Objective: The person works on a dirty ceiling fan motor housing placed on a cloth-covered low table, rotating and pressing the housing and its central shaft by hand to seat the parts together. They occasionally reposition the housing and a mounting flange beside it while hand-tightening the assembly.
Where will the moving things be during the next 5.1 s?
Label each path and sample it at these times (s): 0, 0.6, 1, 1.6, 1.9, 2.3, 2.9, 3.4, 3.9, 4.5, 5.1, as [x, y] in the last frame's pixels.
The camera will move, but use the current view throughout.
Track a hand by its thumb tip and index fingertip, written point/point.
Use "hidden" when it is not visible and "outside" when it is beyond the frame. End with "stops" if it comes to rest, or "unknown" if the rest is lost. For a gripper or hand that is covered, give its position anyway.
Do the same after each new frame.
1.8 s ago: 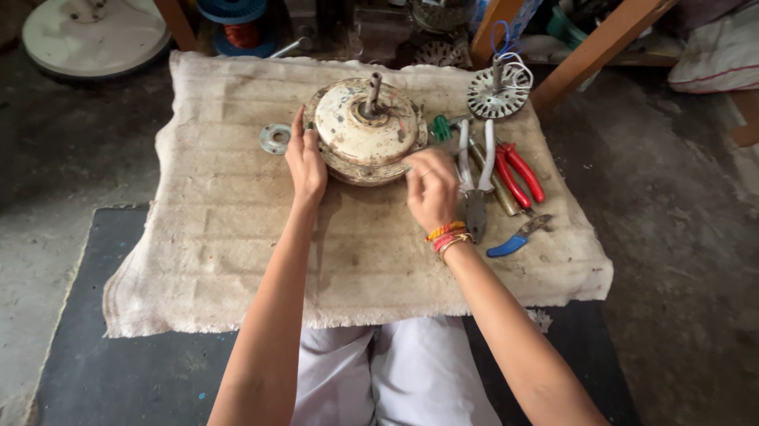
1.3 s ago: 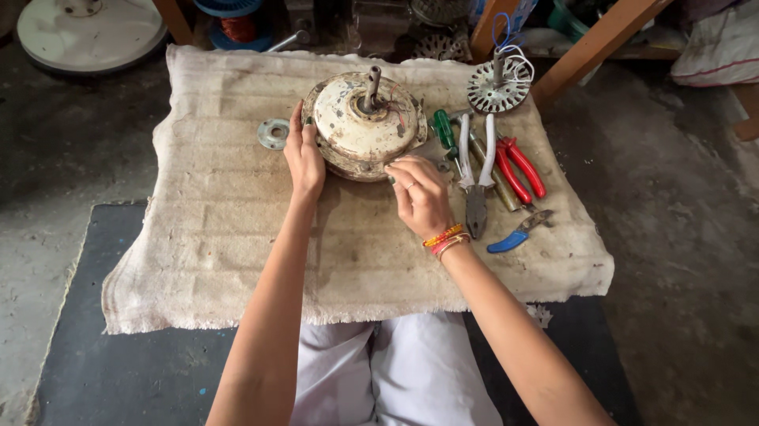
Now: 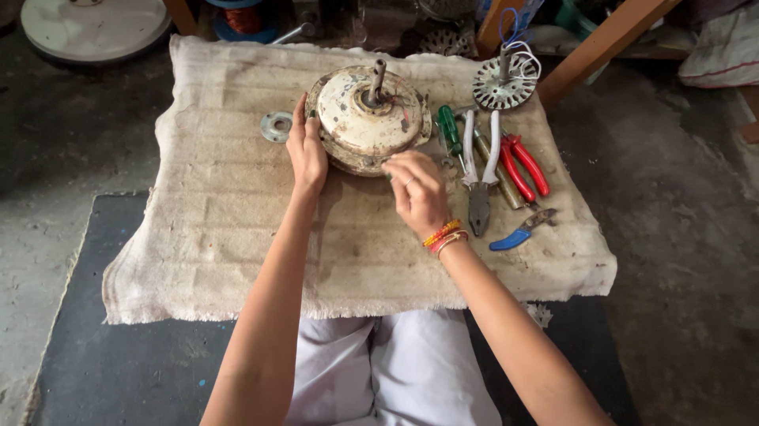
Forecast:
grey sandpaper strip: [425, 155] [455, 144] [452, 146] [423, 154] [431, 151] [424, 156] [453, 148] [454, 150] [427, 156] [455, 151] [425, 156]
right hand: [398, 171]/[391, 163] [417, 157]/[412, 148] [414, 161]/[407, 151] [397, 172]/[389, 162] [403, 166]/[395, 159] [400, 169]/[391, 162] [418, 158]/[412, 149] [418, 159]/[413, 148] [400, 170]/[391, 161] [420, 161]/[413, 150] [398, 174]/[389, 165]

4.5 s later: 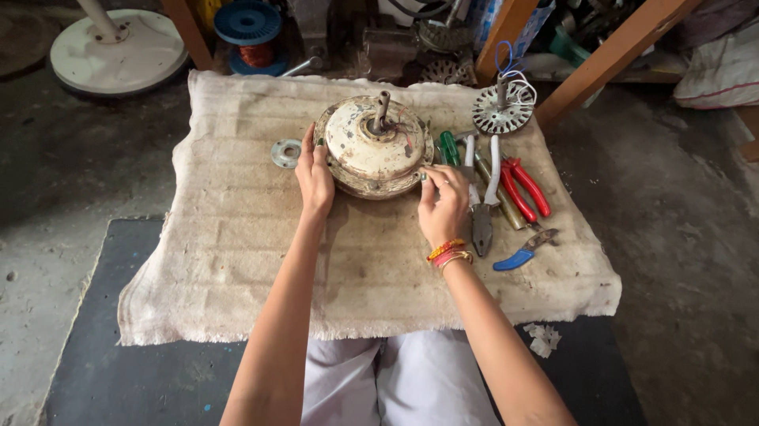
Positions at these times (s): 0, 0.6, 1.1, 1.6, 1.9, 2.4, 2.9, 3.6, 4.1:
grey sandpaper strip: [458, 173] [428, 178] [449, 171] [455, 172] [447, 165] [437, 161] [428, 160] [426, 164] [431, 171]
right hand: [424, 183]/[417, 173] [402, 196]/[394, 188] [415, 187]/[408, 179] [424, 178]/[419, 165] [414, 176]/[408, 159] [407, 185]/[398, 172] [399, 186]/[391, 175] [399, 185]/[390, 178] [405, 185]/[397, 175]

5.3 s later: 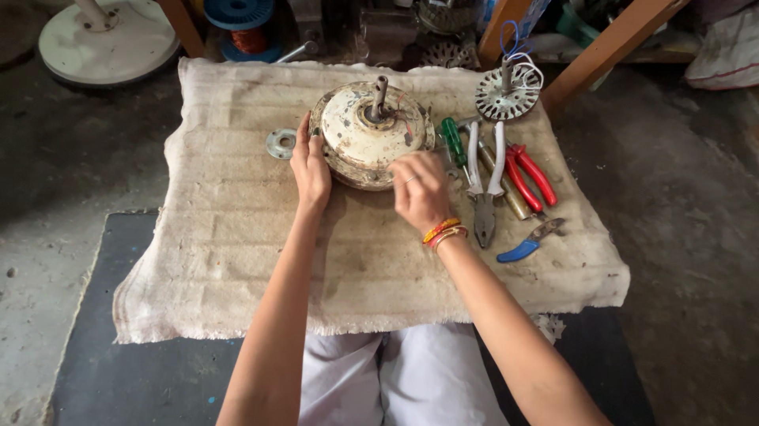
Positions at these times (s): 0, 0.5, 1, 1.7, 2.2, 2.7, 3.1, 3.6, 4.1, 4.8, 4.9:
grey sandpaper strip: [434, 157] [435, 158] [448, 155] [431, 163] [435, 156] [439, 149] [445, 147] [432, 160] [438, 159] [442, 158] [450, 155]
right hand: [398, 167]/[393, 166] [404, 166]/[398, 163] [411, 162]/[404, 158] [401, 170]/[393, 164] [402, 166]/[394, 163] [406, 168]/[403, 162] [414, 164]/[408, 161] [401, 175]/[398, 171] [408, 172]/[405, 166] [428, 166]/[428, 152] [421, 169]/[416, 158]

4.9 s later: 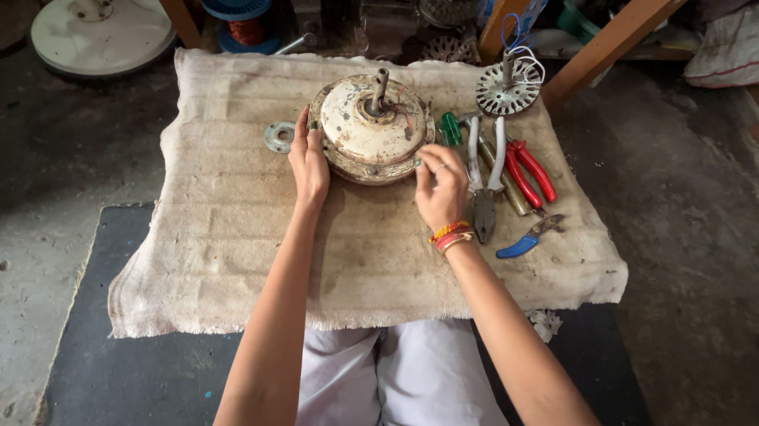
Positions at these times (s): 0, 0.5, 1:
grey sandpaper strip: [449, 150] [442, 153] [427, 156]
right hand: [420, 165]/[415, 153] [412, 168]/[407, 162] [400, 175]/[395, 171]

